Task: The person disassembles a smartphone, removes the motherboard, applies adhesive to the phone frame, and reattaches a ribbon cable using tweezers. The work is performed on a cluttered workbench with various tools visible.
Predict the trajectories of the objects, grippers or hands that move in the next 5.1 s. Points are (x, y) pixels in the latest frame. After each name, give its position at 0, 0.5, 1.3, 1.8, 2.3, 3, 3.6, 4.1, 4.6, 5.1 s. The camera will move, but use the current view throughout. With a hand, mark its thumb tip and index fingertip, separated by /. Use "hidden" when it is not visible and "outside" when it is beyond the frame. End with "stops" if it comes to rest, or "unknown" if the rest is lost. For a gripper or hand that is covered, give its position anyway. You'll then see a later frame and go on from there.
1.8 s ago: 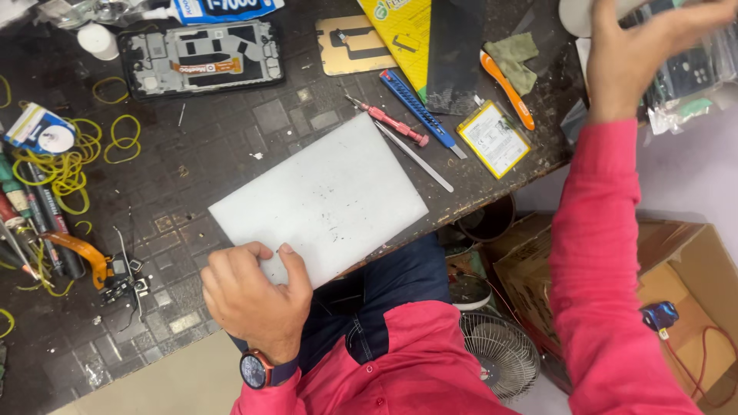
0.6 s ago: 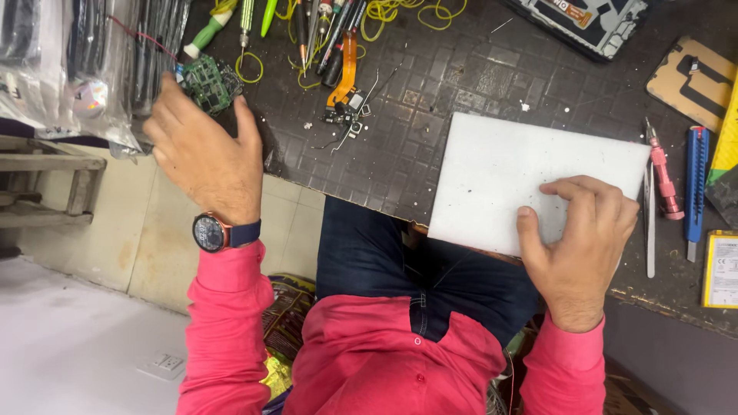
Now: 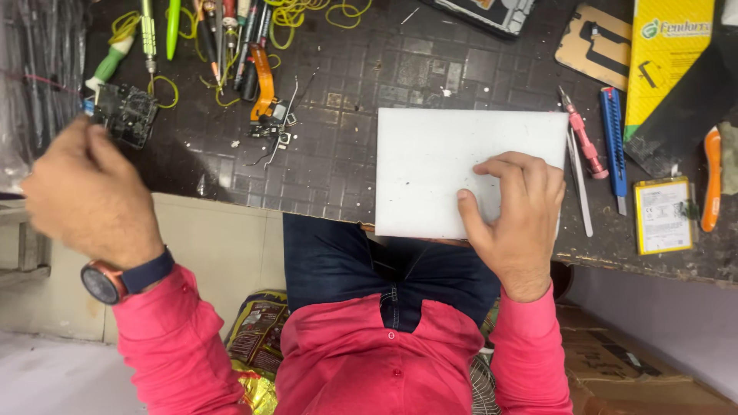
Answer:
green circuit board: (284, 156) (472, 183) (480, 185) (491, 181) (493, 176) (493, 177) (495, 177) (501, 179) (503, 181) (498, 177)
left hand: (100, 134)/(82, 116) (421, 193)/(449, 167) (474, 213)/(468, 162) (486, 195)/(480, 161) (470, 172)/(482, 147) (473, 174)/(482, 154) (474, 174)/(484, 155) (480, 181)/(486, 164) stops
right hand: (465, 193)/(483, 170) (514, 182)/(527, 169) (540, 194)/(537, 175) (537, 190)/(539, 175) (510, 187)/(521, 175) (508, 195)/(514, 194) (506, 195)/(515, 197) (505, 193)/(522, 194) (504, 195)/(522, 195) (513, 188)/(524, 183)

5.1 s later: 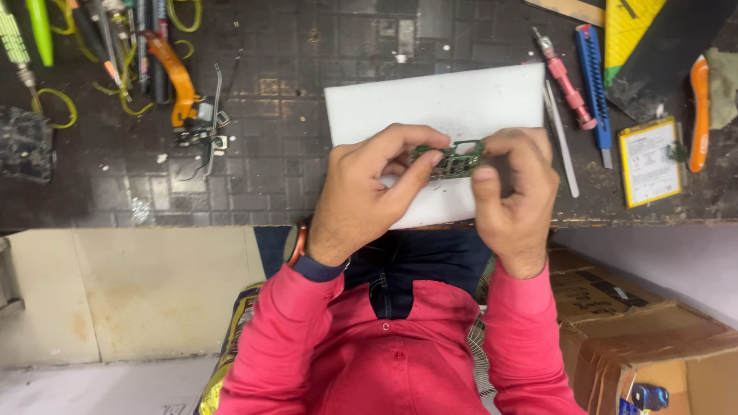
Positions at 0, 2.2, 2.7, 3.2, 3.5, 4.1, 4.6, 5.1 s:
green circuit board: (447, 160) outside stops
phone display frame with orange ribbon cable: hidden hidden outside outside outside outside (472, 73) (452, 162)
left hand: (433, 158)/(438, 138) (391, 168)/(378, 159) (390, 168)/(375, 158) (389, 171)/(374, 160) (390, 171)/(375, 160) (389, 170)/(374, 159) (384, 166)/(358, 132) (351, 185)/(355, 117)
right hand: (474, 162)/(486, 153) outside outside unknown

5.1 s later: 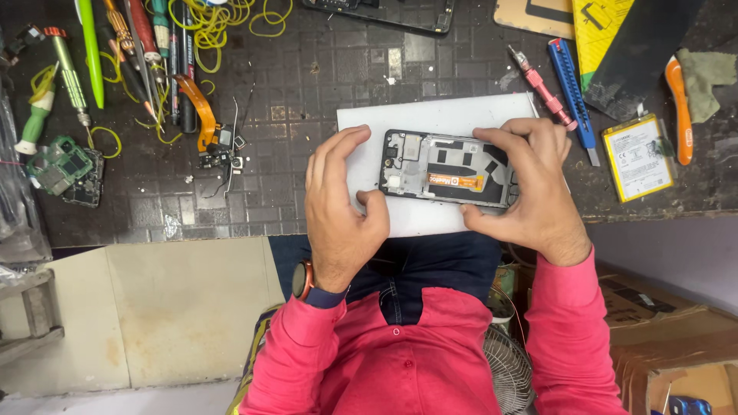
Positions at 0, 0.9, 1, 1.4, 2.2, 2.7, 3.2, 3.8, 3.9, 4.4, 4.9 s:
phone display frame with orange ribbon cable: (450, 168) (448, 172) (448, 171) (447, 173) (449, 172) (450, 158) (457, 152) (440, 173) stops
left hand: (360, 192)/(361, 132) (369, 191)/(377, 138) (374, 189)/(380, 138) (421, 188)/(389, 142) (413, 181)/(388, 142) (403, 177)/(383, 136) (393, 178)/(380, 138) (394, 178)/(380, 140) (394, 177)/(381, 141) (393, 178)/(382, 143) (368, 187)/(374, 140)
right hand: (468, 213)/(481, 139) (472, 211)/(470, 139) (471, 211)/(469, 138) (472, 211)/(470, 138) (471, 209)/(476, 138) (465, 201)/(494, 136) (456, 196)/(500, 133) (448, 218)/(482, 169) (450, 219)/(476, 170) (449, 177)/(453, 134) (405, 250)/(473, 157)

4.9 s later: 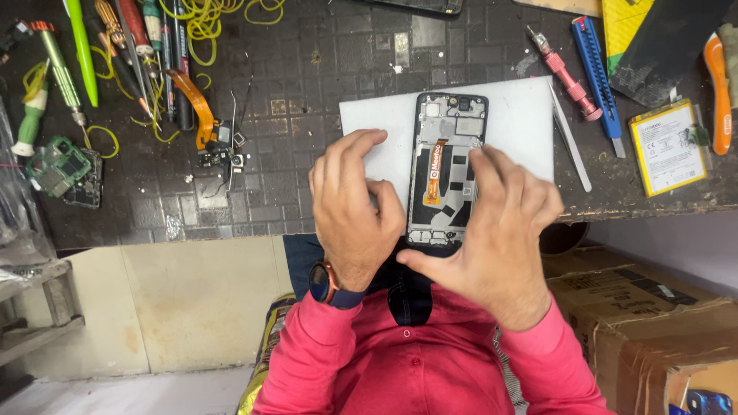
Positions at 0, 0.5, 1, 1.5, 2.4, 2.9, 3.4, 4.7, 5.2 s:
phone display frame with orange ribbon cable: (445, 171) (441, 161) (440, 139) (434, 159) (430, 162) (423, 159) (425, 163) (456, 141) (456, 141)
left hand: (369, 181)/(375, 131) (356, 185)/(328, 126) (350, 186)/(320, 134) (351, 185)/(320, 129) (213, 183)/(176, 172) (169, 177)/(156, 168) (141, 186)/(132, 184) (450, 160)/(489, 114) (463, 166)/(492, 129)
right hand: (408, 248)/(484, 150) (421, 243)/(470, 164) (471, 205)/(506, 124) (486, 208)/(485, 130) (488, 206)/(485, 131) (484, 206)/(484, 128) (483, 210)/(483, 131) (463, 154)/(483, 138) (468, 158)/(485, 149)

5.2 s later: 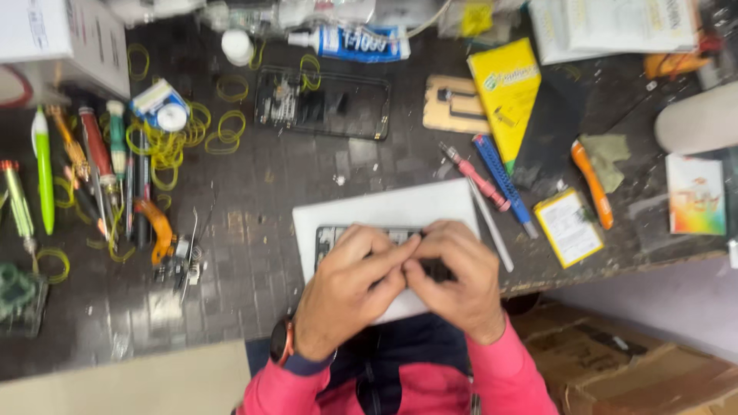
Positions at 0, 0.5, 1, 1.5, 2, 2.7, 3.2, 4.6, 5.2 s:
left hand: (400, 266)/(415, 236) (399, 254)/(403, 229) (406, 255)/(402, 242) (404, 256)/(400, 245) (401, 253)/(397, 245) stops

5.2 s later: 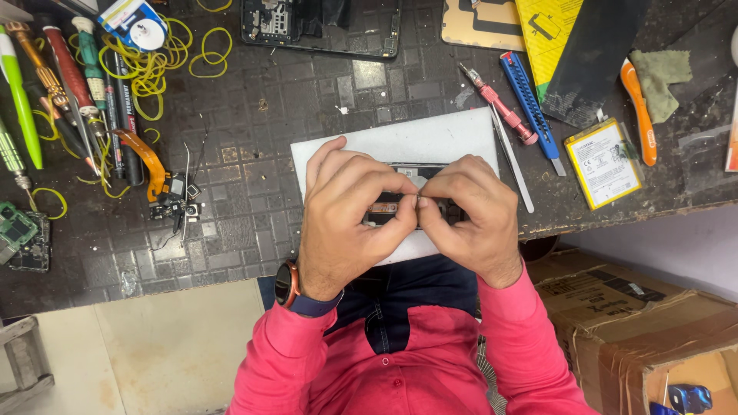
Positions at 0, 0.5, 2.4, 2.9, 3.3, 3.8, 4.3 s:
blue and white T-7000 glue tube: hidden hidden hidden hidden hidden (377, 171) (446, 186)
tiny phone component: (417, 198) (417, 194) hidden hidden (320, 157) stops
left hand: (411, 199)/(403, 190) (412, 197)/(405, 188) (317, 148)/(310, 146) (308, 148)/(312, 146) (231, 194)/(209, 167) (333, 181)/(340, 156) (380, 214)/(367, 193)

